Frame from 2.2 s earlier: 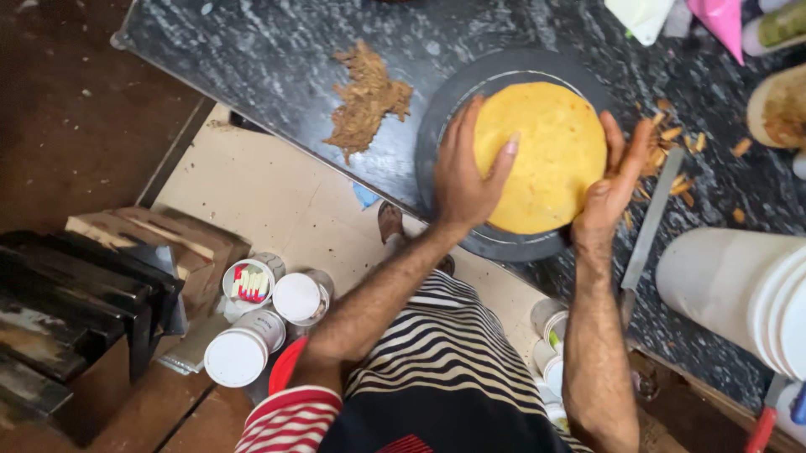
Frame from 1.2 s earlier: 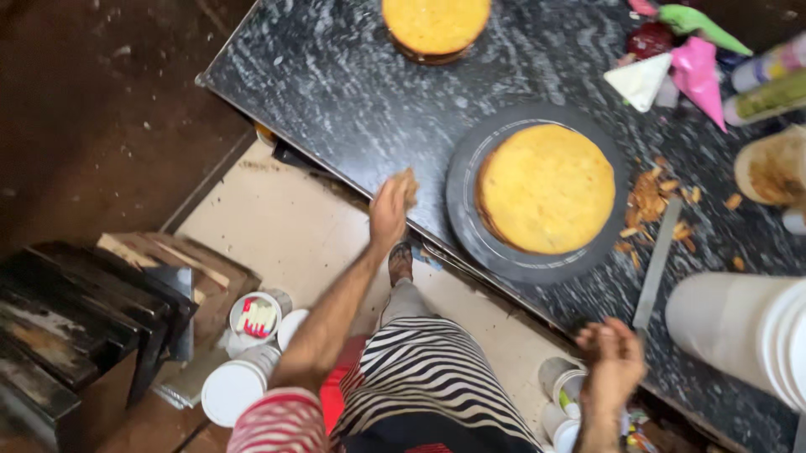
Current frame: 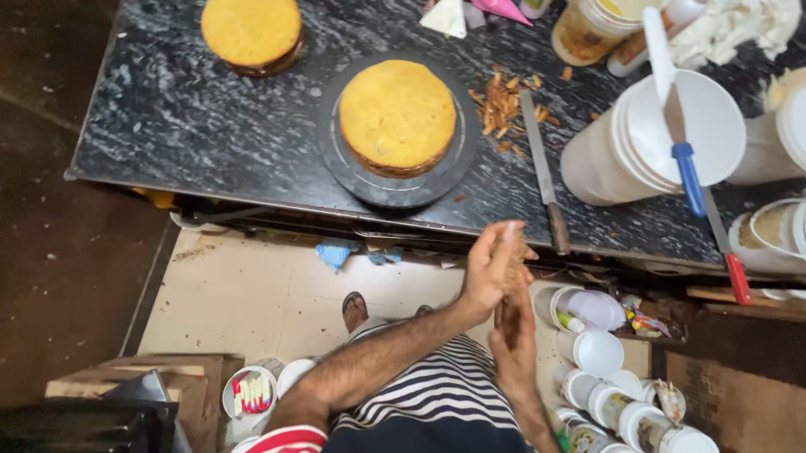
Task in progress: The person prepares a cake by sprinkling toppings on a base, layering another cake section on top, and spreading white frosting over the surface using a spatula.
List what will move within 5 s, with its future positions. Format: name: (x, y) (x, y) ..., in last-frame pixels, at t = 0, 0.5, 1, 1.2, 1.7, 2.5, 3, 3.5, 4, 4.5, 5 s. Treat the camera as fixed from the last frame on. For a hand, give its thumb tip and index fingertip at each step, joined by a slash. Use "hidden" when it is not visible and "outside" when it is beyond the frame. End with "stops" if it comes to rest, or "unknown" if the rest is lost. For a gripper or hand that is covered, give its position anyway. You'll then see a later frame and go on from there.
large round layered sponge cake: (397, 116) (397, 116) (397, 116) (397, 116) (397, 116) (376, 110) (400, 111) (366, 132) (373, 123) (371, 125) (386, 138)
dark grey cake turntable: (397, 130) (397, 130) (397, 130) (397, 130) (397, 130) (379, 122) (402, 125) (369, 143) (376, 135) (373, 137) (389, 147)
frayed brown rag: (514, 271) (492, 286) (474, 298) (506, 311) (438, 302) (365, 240) (385, 242) (348, 264) (362, 255) (361, 256) (390, 270)
long knife with wooden handle: (543, 170) (543, 170) (543, 170) (543, 170) (543, 170) (514, 165) (550, 143) (566, 190) (532, 152) (497, 112) (520, 189)
pile of brown cake trimmings: (504, 104) (504, 104) (504, 104) (504, 104) (504, 104) (504, 104) (504, 104) (504, 104) (504, 104) (490, 108) (480, 144)
left hand: (510, 239)/(522, 233) (535, 320)/(535, 284) (477, 259)/(476, 244) (483, 257)/(489, 253) (442, 270)/(460, 271) (367, 212)/(368, 206) (380, 215)/(380, 204) (344, 235)/(344, 224) (357, 227)/(354, 215) (356, 232)/(351, 216) (383, 247)/(392, 248)
right hand: (497, 325)/(525, 285) (522, 293)/(507, 292) (493, 311)/(495, 293) (515, 341)/(524, 327) (418, 296)/(448, 253) (518, 205)/(537, 176) (553, 163)/(562, 156) (565, 203)/(571, 199) (554, 191)/(564, 185) (514, 155)/(511, 141) (516, 226)/(521, 210)

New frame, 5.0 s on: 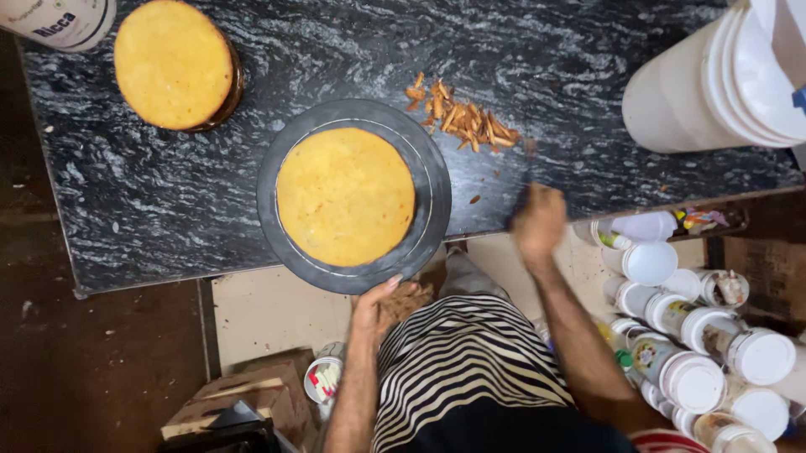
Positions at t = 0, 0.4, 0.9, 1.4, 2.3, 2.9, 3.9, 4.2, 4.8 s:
large round layered sponge cake: (345, 196) (313, 197) (284, 251) (498, 164) (451, 103) stops
dark grey cake turntable: (354, 196) (322, 201) (291, 244) (490, 172) (448, 115) stops
frayed brown rag: (403, 303) (357, 303) (338, 359) (443, 293) (246, 241) (240, 164) (300, 203) stops
long knife with wooden handle: (529, 170) (562, 173) (446, 157) (328, 142) stops
blue-handled icing spatula: (805, 51) (805, 51) (805, 51) (805, 51) (805, 51) outside outside outside (775, 216)
white plastic frosting bucket: (720, 78) (720, 78) (720, 78) (720, 78) (720, 78) (720, 78) (705, 95) (676, 109) (660, 103)
pile of brown cake trimmings: (466, 120) (432, 114) (322, 111) (288, 102) stops
left hand: (388, 283)/(399, 276) (338, 287)/(330, 263) (313, 346)/(303, 315) (446, 269)/(445, 229) (201, 210)/(231, 227) (240, 170)/(205, 151) (702, 35)/(644, 29) (671, 84)/(625, 56) (672, 66)/(635, 42)
right hand: (532, 202)/(534, 182) (542, 202)/(544, 190) (386, 174)/(387, 165) (616, 205)/(566, 184) (562, 207)/(570, 186) (689, 56)/(732, 24) (749, 323)/(759, 282) (730, 261)/(740, 220) (685, 224)/(676, 196)

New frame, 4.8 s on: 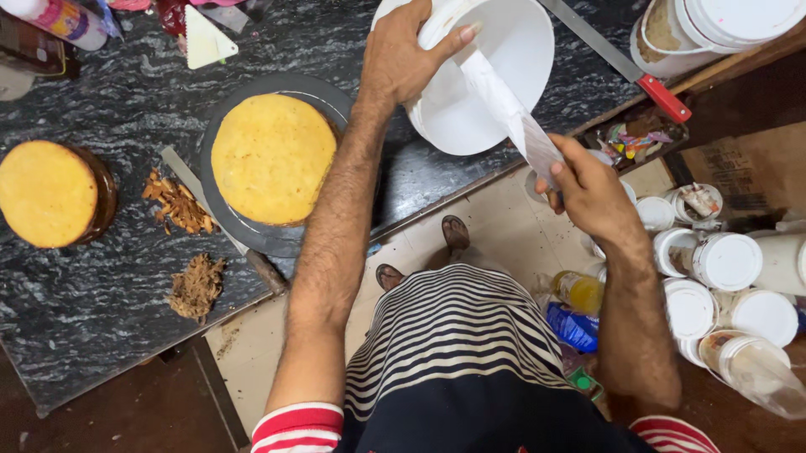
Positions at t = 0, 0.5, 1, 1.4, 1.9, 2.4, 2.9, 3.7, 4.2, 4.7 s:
large round layered sponge cake: (273, 159) (273, 159) (273, 159) (273, 159) (273, 159) (273, 159) (273, 159) (273, 159) (313, 146) (331, 138)
dark grey cake turntable: (287, 166) (287, 166) (287, 166) (287, 166) (287, 166) (287, 166) (287, 166) (316, 162) (329, 148) (342, 144)
blue-handled icing spatula: (535, 145) (610, 89) (581, 142) (583, 110) (601, 203) (556, 229) (576, 162) (406, 128) (378, 134) (374, 141)
white plastic frosting bucket: (472, 69) (513, 39) (516, 43) (513, 45) (509, 29) (522, 81) (533, 23) stops
left hand: (470, 35)/(442, 24) (472, 28)/(465, 64) (461, 26)/(453, 68) (461, 29)/(452, 70) (457, 12)/(447, 59) (533, 110)/(484, 96) (501, 96)/(490, 105) (353, 232)/(330, 212) (355, 209)/(355, 210) (327, 204)/(321, 201)
right hand: (553, 164)/(540, 142) (610, 157)/(610, 115) (608, 214)/(596, 166) (598, 129)/(590, 134) (623, 224)/(620, 249) (581, 248)/(583, 216) (590, 226)/(576, 187) (456, 175)/(428, 150) (422, 162)/(394, 139) (425, 157)/(394, 141)

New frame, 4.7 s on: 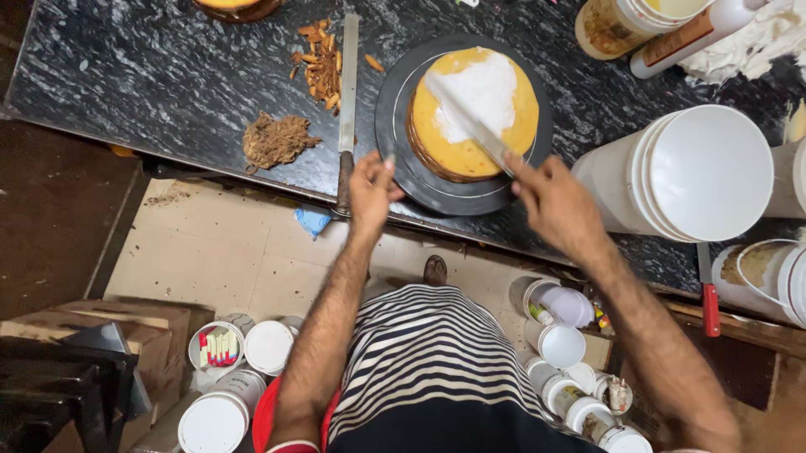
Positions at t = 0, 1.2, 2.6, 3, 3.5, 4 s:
large round layered sponge cake: (475, 113) (477, 115) (464, 110) (473, 112) (475, 114) (457, 123)
dark grey cake turntable: (463, 125) (466, 122) (456, 121) (463, 122) (464, 124) (447, 133)
blue-handled icing spatula: (491, 145) (530, 205) (541, 137) (559, 182) (467, 220) (502, 268)
left hand: (390, 157)/(380, 151) (389, 148)/(397, 158) (406, 176)/(402, 172) (406, 174)/(402, 173) (407, 176)/(405, 176) (410, 176)/(406, 181)
right hand: (521, 190)/(510, 159) (555, 237)/(532, 205) (542, 190)/(542, 159) (562, 220)/(555, 186) (496, 270)/(491, 231) (517, 269)/(500, 263)

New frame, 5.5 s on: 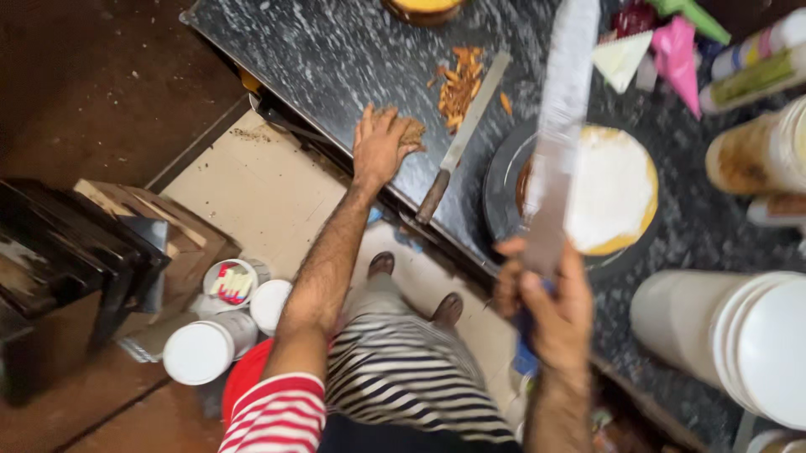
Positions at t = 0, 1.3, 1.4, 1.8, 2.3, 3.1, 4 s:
frayed brown rag: (403, 130) outside outside (323, 19) (337, 65) (361, 19) (361, 19)
blue-handled icing spatula: (552, 189) (435, 5) (426, 37) (408, 69) (346, 96) (390, 251) outside
white plastic frosting bucket: (733, 340) (733, 340) (733, 340) (733, 340) (733, 340) (733, 340) (680, 298)
left hand: (413, 145)/(406, 116) (322, 24)/outside (323, 23)/outside (331, 42)/(333, 26) (361, 112)/(362, 86) (361, 81)/(334, 23) (748, 281)/(720, 248)
right hand: (524, 274)/(525, 240) (432, 40)/(423, 42) (423, 67)/(413, 70) (396, 110)/(401, 112) (352, 152)/(357, 160) (412, 304)/(417, 283) outside

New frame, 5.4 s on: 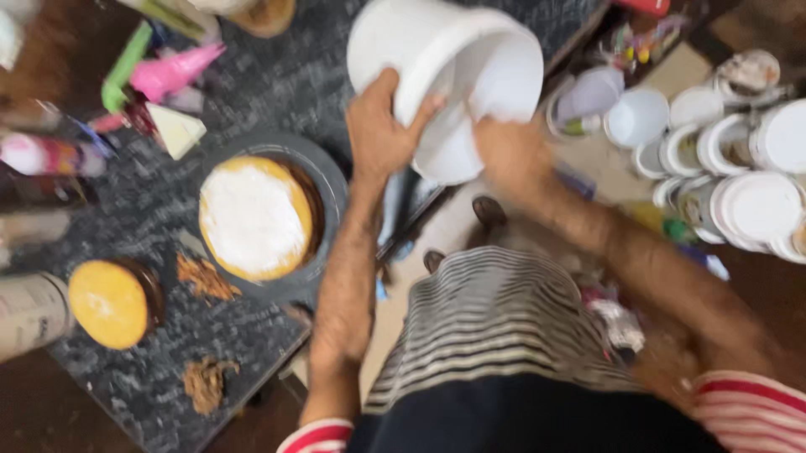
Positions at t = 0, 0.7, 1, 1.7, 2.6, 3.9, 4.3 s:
blue-handled icing spatula: (471, 113) (459, 152) (464, 141) (450, 123) (499, 184) (509, 142) (507, 202)
white plastic frosting bucket: (451, 83) (451, 82) (450, 106) (422, 91) (448, 78) (450, 84) (427, 71)
left hand: (439, 101)/(398, 104) (438, 100)/(398, 107) (432, 115)/(400, 118) (415, 129)/(388, 145) (435, 114)/(396, 127) (447, 130)/(399, 140) (374, 114)/(385, 132)
right hand: (462, 168)/(443, 145) (456, 165)/(436, 142) (455, 162)/(435, 140) (475, 169)/(463, 133) (503, 178)/(487, 160) (554, 158)/(538, 140) (539, 218)/(521, 219)

